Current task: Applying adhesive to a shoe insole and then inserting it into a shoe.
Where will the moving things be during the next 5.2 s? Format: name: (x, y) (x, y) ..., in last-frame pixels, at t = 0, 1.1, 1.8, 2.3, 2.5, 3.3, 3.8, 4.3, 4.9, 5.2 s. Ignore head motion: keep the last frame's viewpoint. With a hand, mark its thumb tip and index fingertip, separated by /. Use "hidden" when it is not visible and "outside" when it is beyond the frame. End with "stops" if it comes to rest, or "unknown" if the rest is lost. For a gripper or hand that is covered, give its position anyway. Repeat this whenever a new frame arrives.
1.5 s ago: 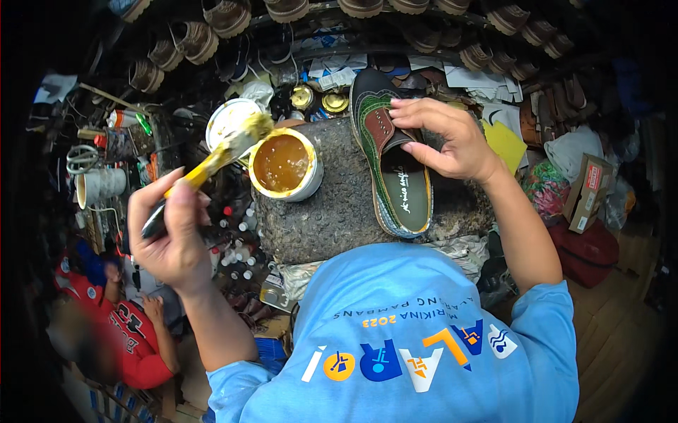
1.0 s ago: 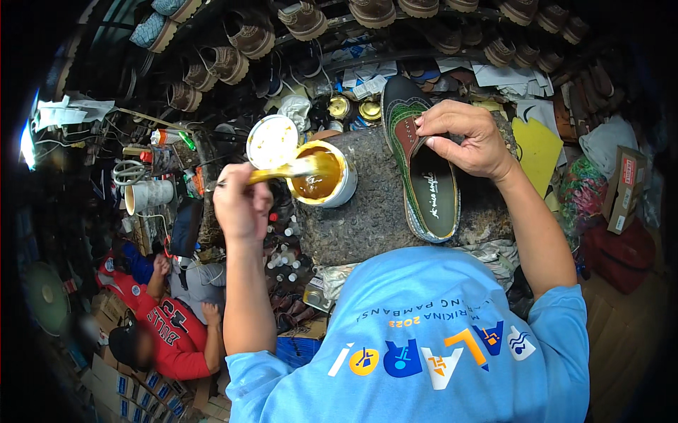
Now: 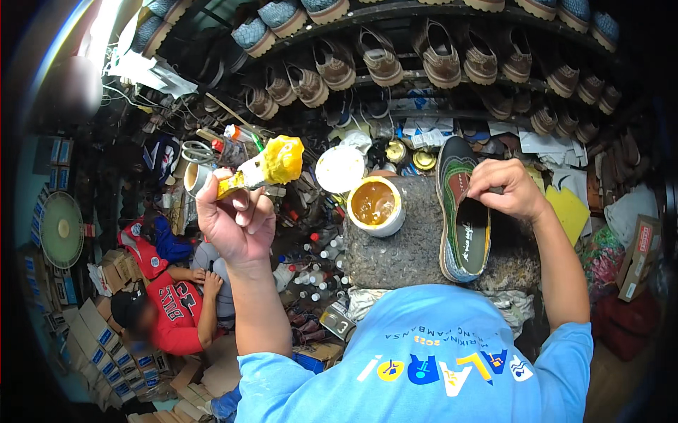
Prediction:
yellow-handled glue brush: (249, 176) (453, 222) (455, 245) (452, 236) (460, 232) (455, 219) (447, 237) (448, 245) (462, 214) (456, 244)
green, brown and black brogue shoe: (463, 209) (456, 204) (461, 209) (459, 210) (463, 208) (459, 185) (457, 203) (459, 204) (467, 213) (465, 209)
left hand: (207, 178)/(222, 171) (450, 229)/(456, 224) (447, 246)/(458, 243) (444, 245)/(449, 243) (452, 239)/(456, 237) (449, 217)/(453, 215) (440, 240)/(455, 234) (437, 244)/(458, 245) (433, 231)/(458, 229) (434, 274)/(457, 262)
right hand: (483, 199)/(473, 194) (477, 202)/(457, 197) (469, 201)/(453, 196) (466, 202)/(448, 196) (475, 202)/(455, 192) (479, 201)/(465, 196) (475, 204)/(461, 198) (472, 204)/(455, 197) (465, 202)/(450, 194) (465, 198)/(448, 193)

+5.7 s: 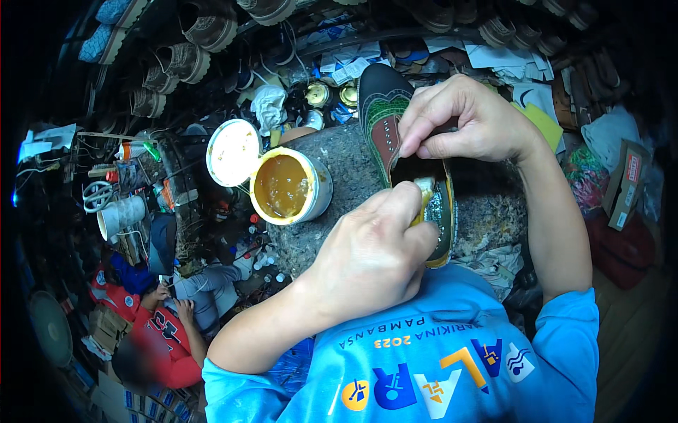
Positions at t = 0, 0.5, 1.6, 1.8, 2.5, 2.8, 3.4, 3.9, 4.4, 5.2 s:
yellow-handled glue brush: (420, 206) (417, 201) (414, 195) (424, 232) (413, 199) (415, 222) (398, 221) (251, 193) (262, 189) (262, 189)
green, brown and black brogue shoe: (405, 161) (404, 164) (403, 169) (402, 167) (404, 166) (404, 166) (404, 169) (405, 170) (435, 152) hidden
left hand: (405, 255)/(426, 234) (399, 244)/(421, 232) (404, 212)/(406, 209) (413, 247)/(414, 247) (413, 213)/(420, 209) (405, 235)/(412, 227) (373, 235)/(368, 225) (242, 234)/(228, 217) (243, 254)/(228, 224) (364, 249)/(362, 226)
right hand: (423, 155)/(401, 154) (420, 154)/(395, 152) (417, 153)/(387, 149) (422, 153)/(396, 154) (424, 155)/(398, 155) (424, 155)/(399, 157) (420, 162)/(398, 158) (432, 291)/(456, 226) (450, 261)/(483, 236) unknown

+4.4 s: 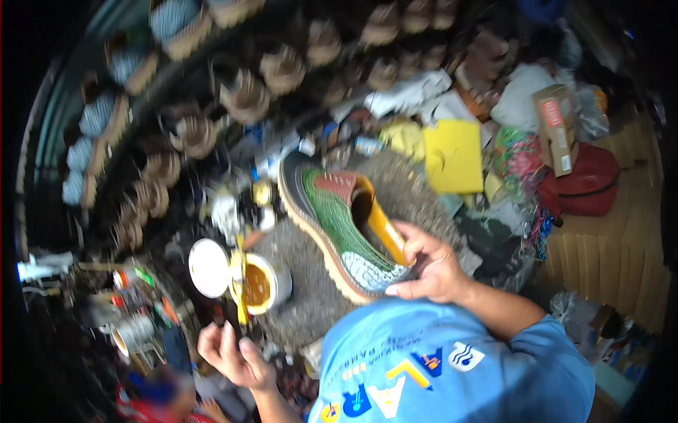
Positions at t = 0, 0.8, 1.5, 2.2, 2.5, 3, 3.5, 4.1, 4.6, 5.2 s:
green, brown and black brogue shoe: (344, 225) outside outside stops
bunch of green insoles: hidden hidden hidden hidden hidden (245, 262) (329, 230) (375, 189) (378, 203) (376, 205)
stack of dark green insoles: hidden hidden hidden hidden hidden hidden (372, 206) (394, 150) (376, 182) (400, 206)
left hand: (242, 342)/(225, 324) (328, 312)/(317, 297) unknown
right hand: (391, 297)/(407, 267) outside (469, 304)/(443, 264) (470, 307)/(439, 282) (484, 30)/outside unknown

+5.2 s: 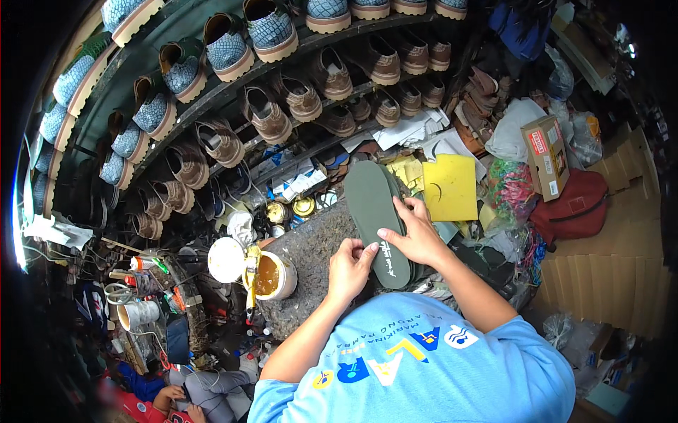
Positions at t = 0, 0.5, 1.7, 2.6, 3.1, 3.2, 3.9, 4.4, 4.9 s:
bunch of green insoles: (378, 222) (385, 216) (404, 221) (397, 20) outside outside hidden hidden hidden
stack of dark green insoles: (396, 220) (387, 220) (401, 227) (389, 23) outside outside hidden hidden hidden
single green insole with white logo: hidden hidden (155, 286) (255, 217) (269, 221) (286, 209) (420, 203) (397, 257) (399, 265)
left hand: (375, 247)/(360, 244) (394, 266)/(360, 228) (226, 306)/(207, 300) (314, 282)/(300, 267) (321, 286)/(312, 273) (332, 278)/(323, 266) (383, 288)/(378, 270) (340, 250)/(336, 241) (346, 261)/(346, 251)
right hand: (381, 235)/(398, 198) (390, 242)/(404, 196) (388, 224)/(399, 167) (442, 98)/(441, 25) outside outside (434, 232)/(433, 159) (401, 262)/(384, 227) (363, 261)/(361, 247)

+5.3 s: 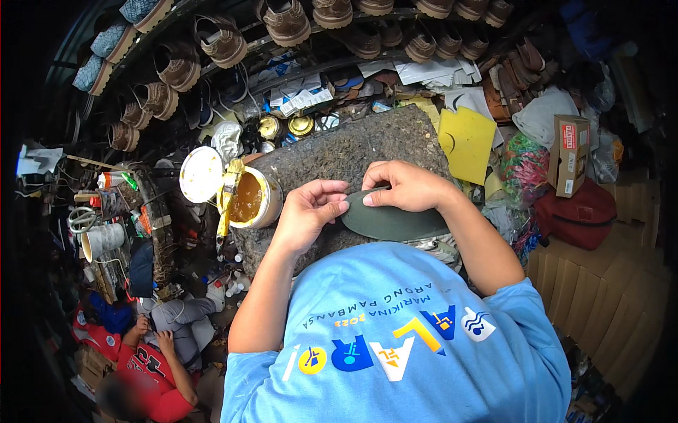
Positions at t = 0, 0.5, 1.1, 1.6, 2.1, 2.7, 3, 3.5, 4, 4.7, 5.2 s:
single green insole with white logo: (408, 214) (407, 216) (406, 217) (405, 219) (407, 219) (429, 182) (434, 183) (432, 184) (431, 184) (420, 195) (419, 196)
left hand: (347, 205)/(344, 187) (348, 208)/(344, 189) (348, 207)/(348, 192) (351, 208)/(352, 195) (359, 206)/(357, 196) (359, 167)/(361, 151) (361, 168)/(371, 153) (360, 168)/(371, 153) (352, 167)/(366, 144) (334, 191)/(350, 172) (337, 186)/(351, 168)
right hand: (366, 204)/(367, 198) (365, 209)/(366, 200) (378, 208)/(376, 194) (378, 212)/(366, 192) (374, 204)/(370, 195) (393, 182)/(393, 159) (389, 182)/(390, 157) (388, 180)/(392, 156) (384, 190)/(389, 155) (368, 204)/(365, 182) (369, 201)/(366, 178)

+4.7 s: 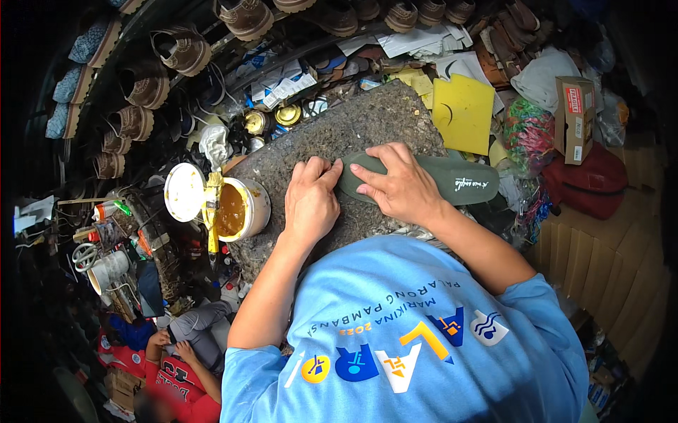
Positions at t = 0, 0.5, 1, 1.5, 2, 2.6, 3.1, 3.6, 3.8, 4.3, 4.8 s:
single green insole with white logo: (417, 179) (417, 180) (416, 178) (416, 189) (413, 195) (414, 195) (402, 183) stops
left hand: (324, 185)/(339, 161) (326, 179)/(340, 157) (323, 177)/(342, 154) (312, 194)/(324, 159) (334, 196)/(336, 172) (330, 199)/(342, 173) (325, 202)/(333, 169) (327, 194)/(337, 172) (317, 201)/(327, 175) (324, 198)/(338, 172) (327, 205)/(340, 173)
right hand: (362, 194)/(357, 170) (363, 191)/(357, 167) (361, 192)/(358, 166) (367, 214)/(359, 175) (355, 205)/(349, 184) (359, 203)/(352, 179) (355, 191)/(353, 168) (348, 195)/(347, 176) (340, 194)/(345, 175) (346, 199)/(346, 167) (356, 202)/(363, 137)

